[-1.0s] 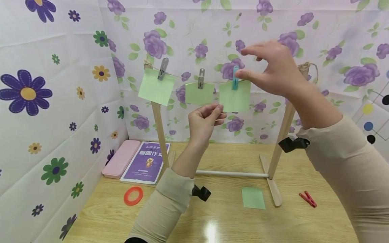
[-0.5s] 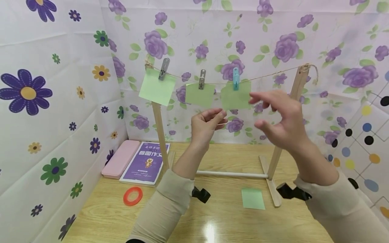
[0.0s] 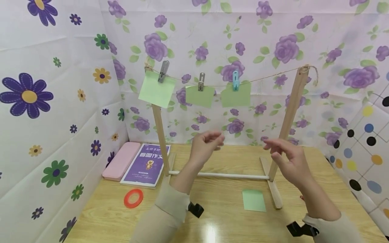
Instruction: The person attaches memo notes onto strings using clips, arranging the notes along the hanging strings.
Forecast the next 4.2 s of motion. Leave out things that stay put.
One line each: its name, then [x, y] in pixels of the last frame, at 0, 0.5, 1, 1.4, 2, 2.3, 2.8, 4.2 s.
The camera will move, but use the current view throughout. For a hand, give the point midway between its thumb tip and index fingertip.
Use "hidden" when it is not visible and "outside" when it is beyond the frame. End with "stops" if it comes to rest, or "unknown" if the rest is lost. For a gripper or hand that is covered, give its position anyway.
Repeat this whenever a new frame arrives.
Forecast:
light green memo note: [254, 200] [254, 200] [254, 200] [248, 199] [239, 195] [235, 184] [236, 180] [250, 155]
red clothespin: [302, 197] [302, 197] [302, 197] [304, 199] [302, 198] [300, 189] [300, 181] [295, 143]
left hand: [220, 136] [233, 181] [245, 187] [242, 192] [233, 187] [229, 178] [229, 175] [234, 153]
right hand: [263, 145] [278, 170] [298, 186] [296, 197] [292, 196] [291, 187] [294, 180] [291, 141]

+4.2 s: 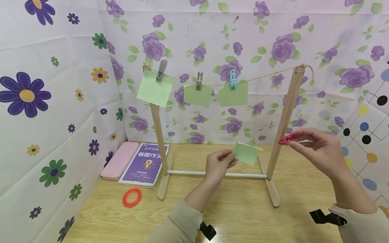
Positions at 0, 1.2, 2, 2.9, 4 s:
light green memo note: [247, 153] [264, 118] [269, 101] [272, 97] [274, 93]
red clothespin: [288, 139] [286, 91] [283, 66] [279, 71] [278, 74]
left hand: [232, 152] [247, 125] [252, 111] [254, 107] [255, 105]
right hand: [288, 140] [290, 82] [286, 55] [279, 60] [276, 67]

